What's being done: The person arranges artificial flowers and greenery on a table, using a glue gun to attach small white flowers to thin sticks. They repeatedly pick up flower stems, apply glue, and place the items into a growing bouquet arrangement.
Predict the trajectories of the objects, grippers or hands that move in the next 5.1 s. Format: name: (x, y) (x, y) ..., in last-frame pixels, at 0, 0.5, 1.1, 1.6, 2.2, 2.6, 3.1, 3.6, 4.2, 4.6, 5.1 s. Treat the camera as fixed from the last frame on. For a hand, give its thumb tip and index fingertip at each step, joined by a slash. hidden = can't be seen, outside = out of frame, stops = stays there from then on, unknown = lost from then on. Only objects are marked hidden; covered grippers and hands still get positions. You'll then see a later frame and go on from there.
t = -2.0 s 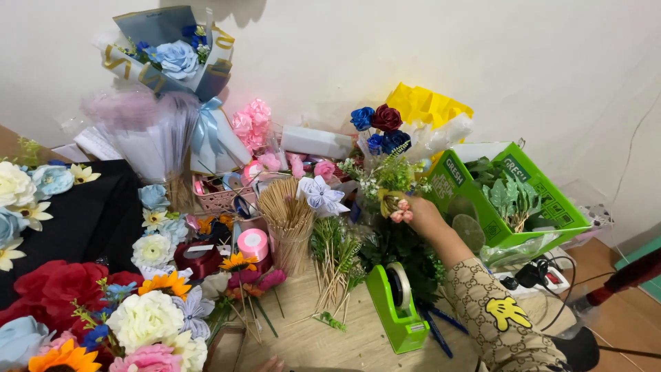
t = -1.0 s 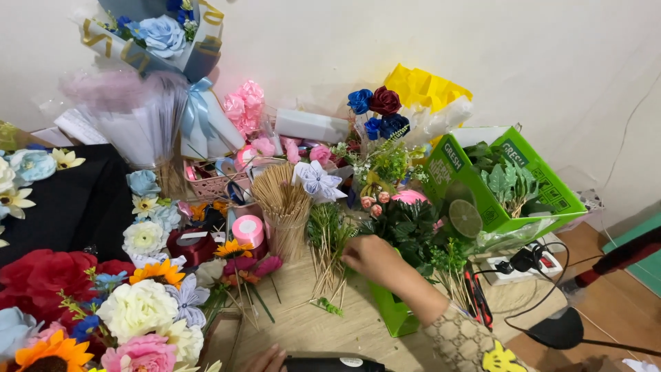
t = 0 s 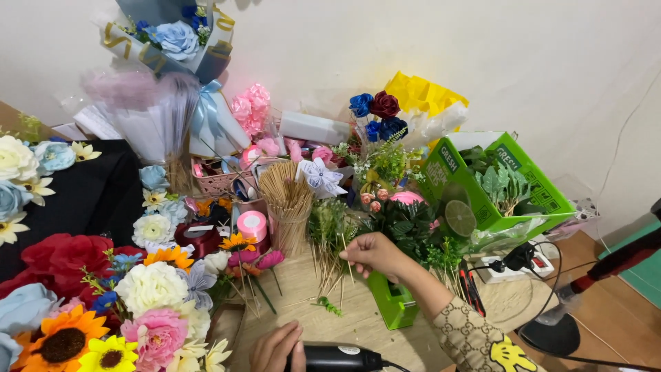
white-flowered green sprig on a stick: (340, 229) (333, 272) (335, 285) (369, 284) (346, 274) (344, 275) (341, 278) (321, 282) (335, 286) stops
left hand: (298, 340)/(302, 328) (328, 285)/(318, 263) (334, 299)/(320, 277) (362, 310)/(337, 271) (347, 291)/(334, 274) (344, 289)/(347, 283) (347, 298)/(349, 290) (325, 308)/(323, 296) (340, 318)/(338, 306) (336, 317)/(334, 306) (338, 322)/(336, 311)
right hand: (342, 257)/(349, 261) (328, 310)/(334, 312) (338, 320)/(336, 301) (362, 296)/(362, 283) (347, 318)/(344, 314) (347, 318)/(343, 312) (348, 316)/(352, 314) (425, 277)/(423, 278) (406, 285)/(402, 288) (408, 285)/(406, 286) (419, 302)/(440, 317)

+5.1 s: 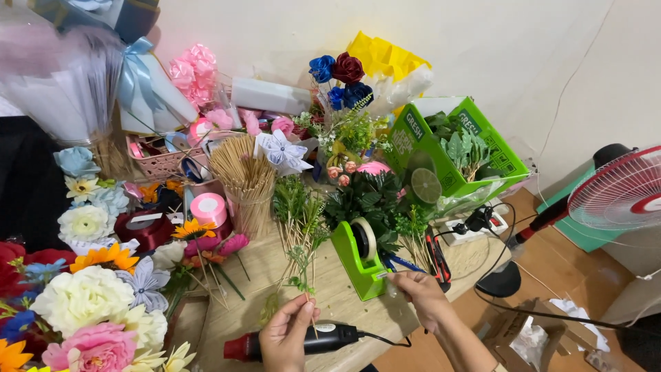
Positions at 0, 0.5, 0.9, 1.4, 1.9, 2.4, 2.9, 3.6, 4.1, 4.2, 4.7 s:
white-flowered green sprig on a stick: (304, 271) (310, 272) (313, 271) (319, 286) (316, 286) (325, 281) (317, 284) (301, 276) (307, 270) (308, 268) (303, 270)
left hand: (310, 307)/(307, 295) (316, 307)/(312, 295) (317, 306)/(314, 296) (319, 310)/(316, 300) (315, 312)/(313, 302) (321, 316)/(321, 309) (317, 316)/(316, 306) (311, 304)/(308, 295) (319, 293)/(306, 282) (314, 293)/(306, 284) (303, 299)/(299, 288)
right hand: (389, 276)/(409, 289) (387, 282)/(393, 288) (394, 287)/(398, 293) (326, 306)/(329, 304) (316, 303)/(323, 302) (323, 309)/(319, 311) (316, 306)/(323, 302) (317, 318)/(312, 314) (314, 313)/(315, 315) (312, 313)/(310, 313) (302, 310)/(298, 305)

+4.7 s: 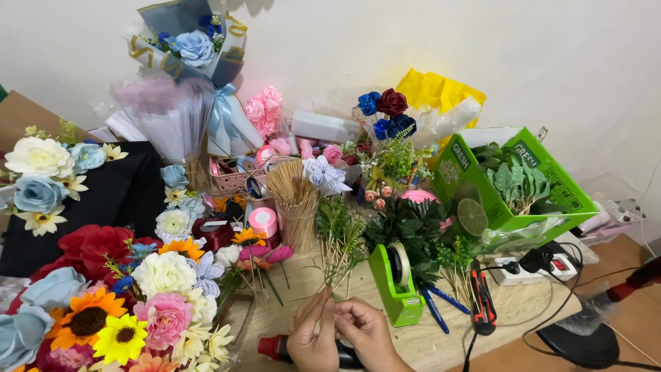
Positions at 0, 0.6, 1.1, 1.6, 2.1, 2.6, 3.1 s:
white-flowered green sprig on a stick: (336, 279) (327, 301) (326, 286) (327, 296) (326, 296) (352, 298) (358, 298)
left hand: (332, 304)/(329, 293) (338, 310)/(336, 304) (338, 310)/(338, 301) (334, 311)/(341, 310) (345, 313)/(347, 305) (354, 321)/(358, 311) (355, 320)/(357, 316)
right hand: (333, 317)/(330, 312) (330, 317)/(339, 320) (334, 328)/(338, 329) (332, 332)/(335, 330) (338, 330)/(353, 333) (350, 334)/(358, 336) (355, 334)/(363, 337)

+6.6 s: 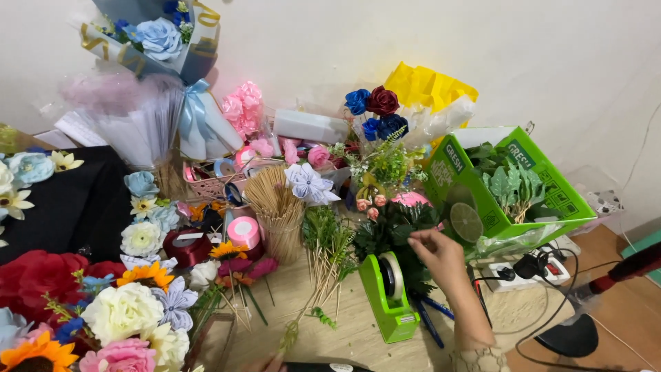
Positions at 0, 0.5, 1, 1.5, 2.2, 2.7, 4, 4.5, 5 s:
green sprig on a stick: hidden hidden hidden (326, 277) (347, 293) (349, 293) (400, 177) (388, 178) hidden
left hand: (286, 368)/(284, 351) (320, 268)/(311, 283) (314, 268)/(313, 286) (323, 297)/(328, 298) (345, 325)/(348, 318) (350, 322)/(345, 311) unknown
right hand: (411, 243)/(410, 239) (423, 293)/(419, 289) (420, 298)/(414, 292) (368, 305)/(361, 297) (344, 305)/(346, 311) (352, 322)/(351, 312) (399, 183)/(401, 180) (387, 191)/(389, 184) (400, 214)/(405, 206)

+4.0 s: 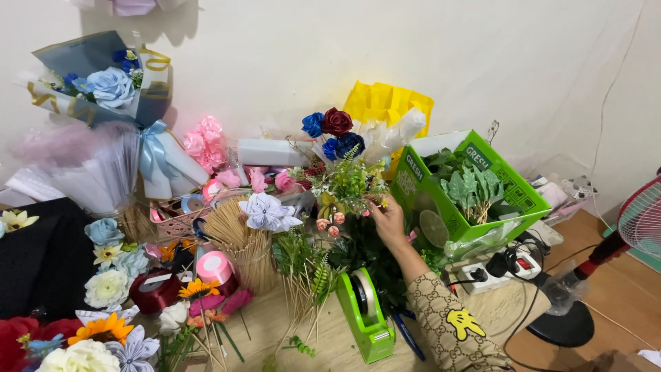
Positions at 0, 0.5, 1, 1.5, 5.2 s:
right hand: (367, 200)/(368, 197) (357, 209)/(358, 202) (370, 232)/(375, 222) (393, 299)/(390, 290) (365, 202)/(366, 195)

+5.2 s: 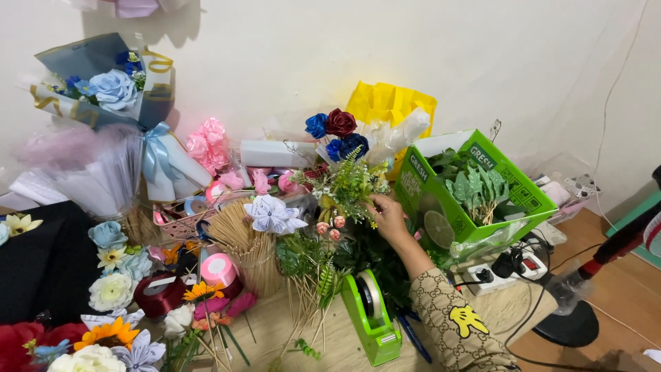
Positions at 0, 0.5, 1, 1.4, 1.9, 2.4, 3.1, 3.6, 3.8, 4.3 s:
thin green stem with small white flowers: hidden hidden hidden hidden hidden (325, 328) (342, 342) (340, 339) (295, 348) (236, 370)
right hand: (364, 205)/(365, 197) (377, 255)/(377, 248) (338, 284)/(337, 279) (380, 327)/(375, 323) (393, 330)/(386, 326) (348, 342)/(338, 324) (344, 341)/(345, 344) (360, 336)/(348, 328) outside outside

